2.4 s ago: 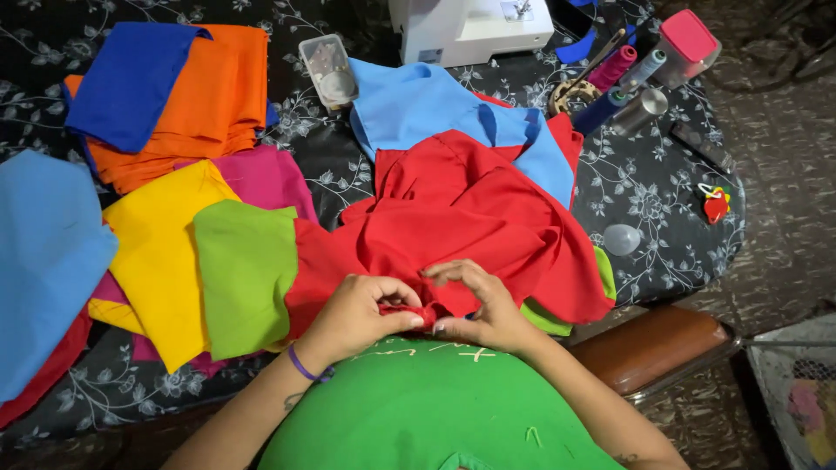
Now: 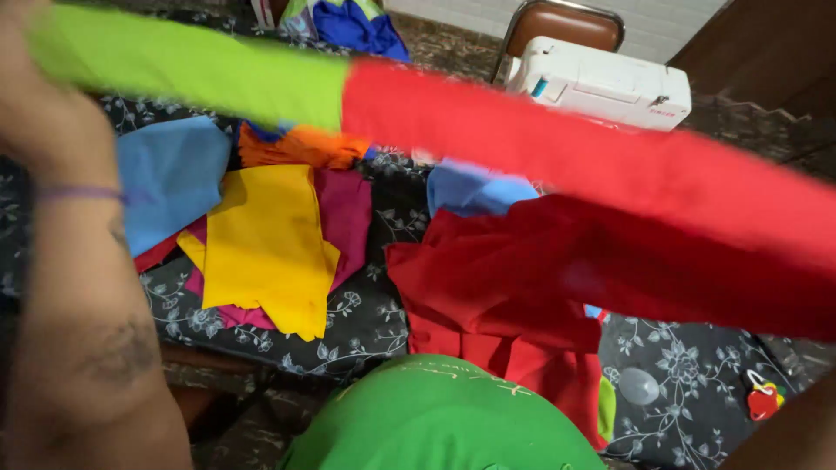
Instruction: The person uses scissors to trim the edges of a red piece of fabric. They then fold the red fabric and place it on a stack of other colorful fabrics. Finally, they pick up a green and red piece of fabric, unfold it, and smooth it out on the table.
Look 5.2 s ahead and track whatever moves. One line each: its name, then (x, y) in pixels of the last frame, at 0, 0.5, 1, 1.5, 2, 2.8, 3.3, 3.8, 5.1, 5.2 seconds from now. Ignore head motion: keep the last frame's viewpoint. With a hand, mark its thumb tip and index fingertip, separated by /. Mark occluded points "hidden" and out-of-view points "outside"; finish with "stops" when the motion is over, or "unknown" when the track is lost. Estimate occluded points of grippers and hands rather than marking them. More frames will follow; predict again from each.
red and lime green fabric piece: (509, 196) (440, 238) (435, 246) (431, 246) (432, 247) (432, 246) (435, 240) (436, 244) (436, 252) (436, 253)
left hand: (37, 17)/(61, 6) (211, 280)/(230, 258) (209, 299)/(227, 277) (210, 301)/(228, 279) (286, 316)/(302, 272) (351, 321)/(363, 314) (351, 269)/(353, 275) (357, 262)/(360, 271) (360, 319)/(362, 318) (358, 316)/(361, 318)

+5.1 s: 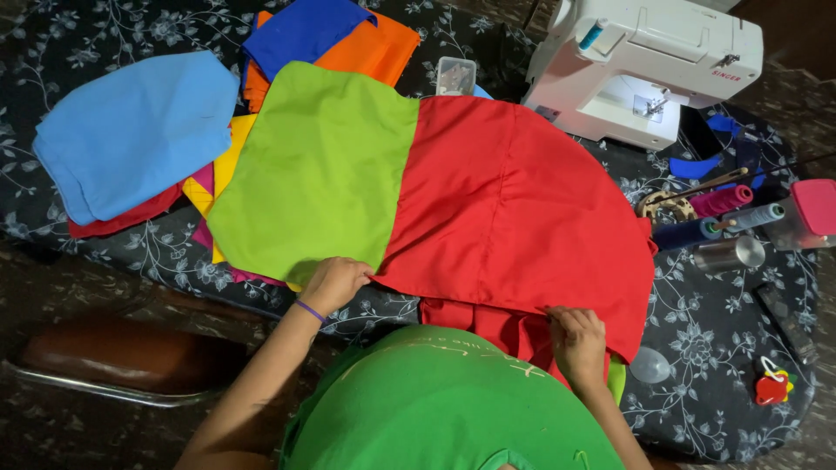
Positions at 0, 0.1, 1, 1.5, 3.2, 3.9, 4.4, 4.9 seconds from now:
red and lime green fabric piece: (451, 215) (451, 216) (458, 216) (457, 218) (374, 217) (384, 228) (361, 213) (361, 217)
left hand: (369, 279)/(370, 278) (366, 276)/(369, 278) (301, 235)/(301, 234) (326, 281)/(325, 278) (100, 229)/(110, 204) (412, 268)/(437, 250) (183, 200)/(169, 187) (195, 209)/(183, 200)
right hand: (554, 319)/(548, 313) (559, 318)/(551, 312) (617, 317)/(610, 308) (631, 335)/(626, 322) (608, 321)/(601, 294) (492, 322)/(482, 290) (561, 301)/(557, 286) (541, 302)/(550, 282)

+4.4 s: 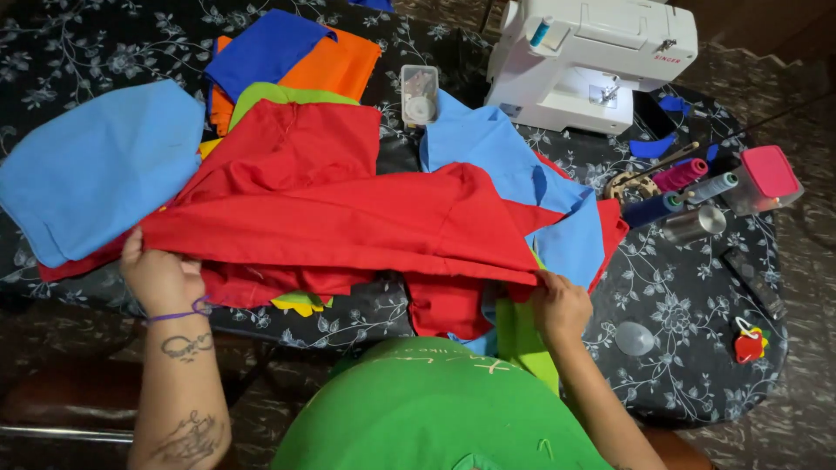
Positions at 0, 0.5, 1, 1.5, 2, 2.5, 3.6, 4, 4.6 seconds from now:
red and lime green fabric piece: (340, 222) (340, 227) (337, 218) (297, 210) (296, 205) (300, 207) (303, 201) (277, 192) (272, 215)
silver metal scissors: hidden hidden (537, 270) (537, 270) (537, 270) (533, 267) (519, 257) (404, 216) (382, 222)
left hand: (158, 228)/(142, 217) (171, 236)/(157, 229) (389, 274)/(385, 232) (290, 217)/(273, 208) (283, 202)/(266, 201) (295, 268)/(304, 241) (312, 129)/(299, 151) (335, 187)/(353, 177) (351, 225)/(368, 215)
right hand: (544, 287)/(539, 273) (525, 290)/(531, 270) (462, 274)/(456, 263) (480, 299)/(476, 288) (458, 296)/(454, 290) (521, 288)/(542, 272) (508, 292)/(526, 276) (418, 266)/(431, 218) (411, 281)/(411, 220)

